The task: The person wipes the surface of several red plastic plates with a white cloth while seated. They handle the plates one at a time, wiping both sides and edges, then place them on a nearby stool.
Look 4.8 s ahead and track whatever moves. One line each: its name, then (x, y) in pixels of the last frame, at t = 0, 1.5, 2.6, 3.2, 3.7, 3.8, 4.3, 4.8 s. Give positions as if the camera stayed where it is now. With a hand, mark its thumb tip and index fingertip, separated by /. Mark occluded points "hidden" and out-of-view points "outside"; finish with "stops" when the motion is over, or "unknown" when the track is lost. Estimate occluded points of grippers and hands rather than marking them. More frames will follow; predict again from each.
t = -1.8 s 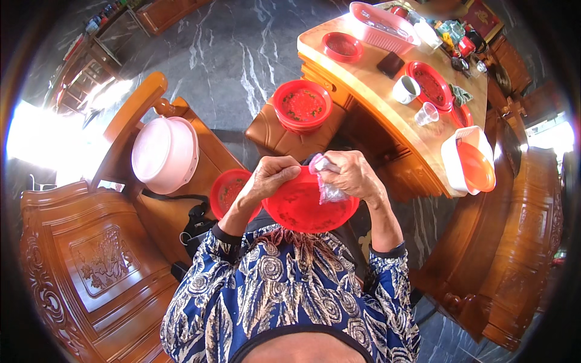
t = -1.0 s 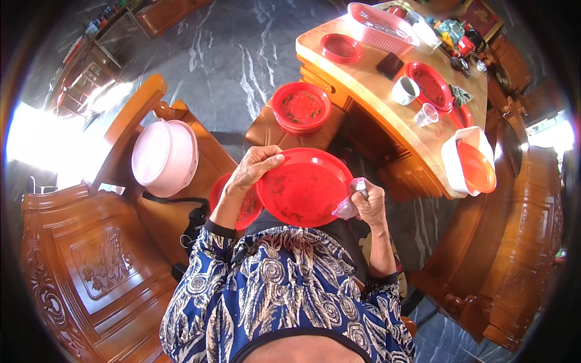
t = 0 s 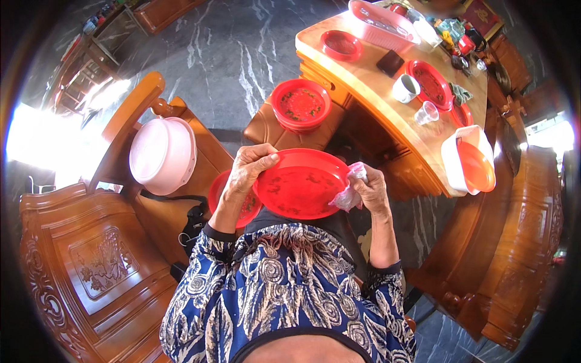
red plastic plate: (301, 184) (301, 193) (302, 189) (302, 200) (298, 199) (296, 199) (290, 197) (304, 202)
white and pink cloth: (350, 188) (339, 200) (344, 202) (327, 184) (332, 190) (335, 195) (334, 209) (317, 189)
left hand: (277, 157)/(279, 163) (288, 162)/(293, 166) (272, 155)/(277, 157) (300, 169)/(297, 173) (291, 167)/(289, 173) (286, 166)/(285, 172) (278, 162)/(278, 170) (303, 177)/(300, 176)
right hand: (348, 180)/(347, 177) (339, 194)/(339, 192) (346, 190)/(344, 190) (323, 176)/(328, 168) (331, 184)/(332, 177) (335, 191)/(335, 184) (331, 203)/(332, 197) (307, 192)/(313, 184)

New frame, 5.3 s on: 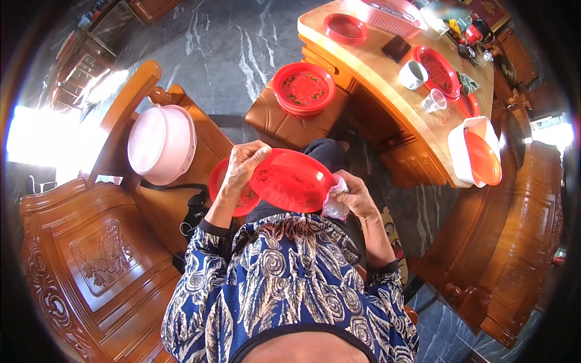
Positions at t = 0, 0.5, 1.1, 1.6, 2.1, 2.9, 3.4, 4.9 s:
red plastic plate: (291, 181) (293, 179) (290, 181) (280, 173) (295, 179) (289, 187) (294, 192) (301, 187)
white and pink cloth: (336, 198) (333, 177) (318, 171) (326, 188) (328, 171) (326, 185) (301, 170) (301, 161)
left hand: (272, 150)/(271, 158) (288, 149)/(285, 153) (275, 151)/(274, 156) (257, 145)/(258, 151) (285, 152)/(276, 162) (269, 160)/(264, 170) (290, 168)/(282, 174) (289, 158)/(294, 165)
right hand: (330, 196)/(329, 186) (326, 168)/(330, 171) (312, 164)/(314, 161) (323, 180)/(322, 181) (319, 166)/(319, 164) (325, 174)/(323, 183) (294, 173)/(307, 162) (293, 164)/(302, 157)

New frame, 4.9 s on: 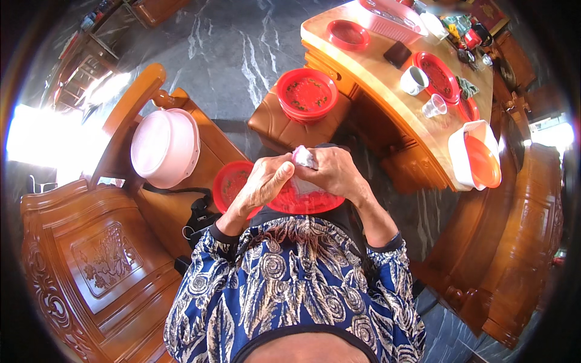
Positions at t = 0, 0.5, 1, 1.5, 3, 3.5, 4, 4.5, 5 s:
red plastic plate: (304, 191) (294, 187) (284, 180) (296, 189) (291, 190) (276, 180) (298, 186) (299, 195) (292, 189)
white and pink cloth: (304, 166) (334, 182) (327, 194) (310, 172) (325, 182) (318, 198) (337, 184) (302, 181) (335, 194)
left hand: (292, 163)/(297, 169) (280, 163)/(278, 168) (259, 148)/(262, 158) (287, 157)/(281, 169) (278, 161)/(274, 169) (243, 144)/(252, 150) (275, 145)/(269, 164) (279, 162)/(274, 176) (250, 158)/(256, 176)
right hand: (296, 169)/(305, 162) (330, 176)/(325, 177) (325, 188)/(322, 188) (303, 171)/(307, 162) (318, 178)/(317, 176) (314, 195)/(313, 191) (329, 178)/(332, 178) (300, 179)/(307, 169) (329, 187)/(326, 191)

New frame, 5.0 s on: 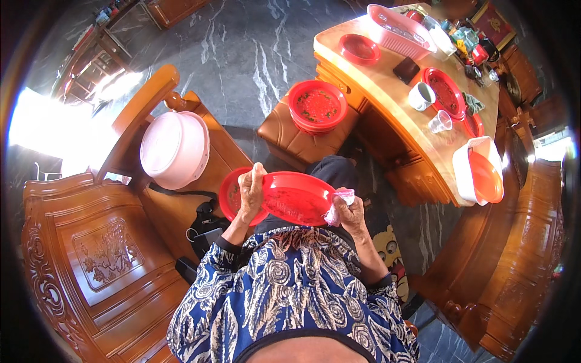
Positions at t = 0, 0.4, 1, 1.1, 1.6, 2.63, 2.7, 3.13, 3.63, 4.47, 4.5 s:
red plastic plate: (298, 198) (305, 194) (313, 189) (313, 188) (308, 186) (318, 186) (319, 187) (318, 189) (313, 190) (325, 185) (325, 186)
white and pink cloth: (340, 205) (349, 199) (332, 186) (327, 183) (339, 185) (358, 192) (358, 191) (332, 191) (352, 202) (366, 194) (366, 194)
left hand: (258, 166)/(264, 183) (283, 150)/(284, 167) (315, 160)/(309, 168) (318, 158)/(311, 167) (294, 159)/(289, 171) (298, 156)/(290, 167) (309, 159)/(299, 169) (320, 166)/(311, 175) (280, 159)/(278, 174) (307, 155)/(299, 167) (311, 157)/(302, 168)
right hand: (334, 198)/(331, 201) (344, 189)/(343, 194) (331, 183)/(335, 172) (326, 182)/(329, 169) (330, 183)/(336, 182) (353, 188)/(352, 188) (348, 189)/(350, 184) (334, 192)/(333, 179) (348, 199)/(345, 201) (362, 186)/(359, 191) (361, 185)/(359, 191)

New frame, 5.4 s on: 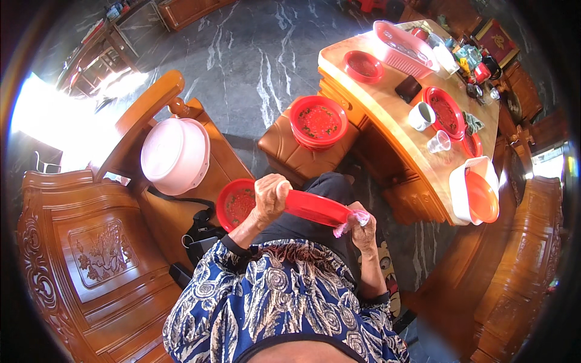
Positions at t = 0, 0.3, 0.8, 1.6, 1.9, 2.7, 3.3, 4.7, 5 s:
red plastic plate: (315, 208) (306, 199) (317, 207) (314, 205) (312, 196) (320, 206) (305, 201) (310, 202) (299, 197)
white and pink cloth: (353, 221) (345, 219) (355, 215) (353, 210) (353, 211) (343, 198) (344, 220) (347, 215) (337, 216)
left hand: (287, 181)/(284, 191) (267, 166)/(275, 177) (302, 175)/(293, 184) (296, 171)/(292, 181) (286, 157)/(280, 170) (313, 171)/(305, 180) (270, 163)/(273, 176) (287, 168)/(285, 178) (265, 160)/(269, 173)
right hand: (350, 215)/(345, 216) (344, 215)/(341, 214) (348, 208)/(352, 208) (348, 203)/(347, 207) (353, 202)/(349, 206) (338, 194)/(342, 190) (342, 215)/(339, 215) (345, 209)/(342, 212) (335, 212)/(333, 211)

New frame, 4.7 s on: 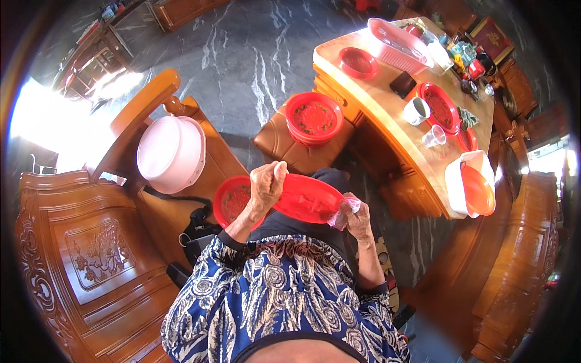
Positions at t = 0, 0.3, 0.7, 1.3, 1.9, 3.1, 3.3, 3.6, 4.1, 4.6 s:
red plastic plate: (307, 198) (295, 192) (308, 198) (310, 200) (304, 189) (318, 176) (318, 188) stops
white and pink cloth: (344, 211) (334, 212) (348, 207) (333, 196) (343, 209) (375, 186) (366, 184) (342, 175) (312, 166) (313, 215)
left hand: (283, 163)/(281, 174) (260, 156)/(265, 169) (296, 163)/(284, 175) (300, 166)/(292, 178) (280, 152)/(275, 164) (276, 153)/(288, 158) (281, 166)/(293, 168) (281, 173)/(291, 174) stops
right hand: (341, 204)/(338, 207) (332, 207)/(330, 207) (340, 200)/(343, 199) (329, 190)/(334, 188) (342, 200)/(338, 203) (390, 170)/(375, 167) (367, 176)/(366, 169) (330, 188)/(346, 167) (313, 177)/(312, 164) (318, 222)/(317, 212)

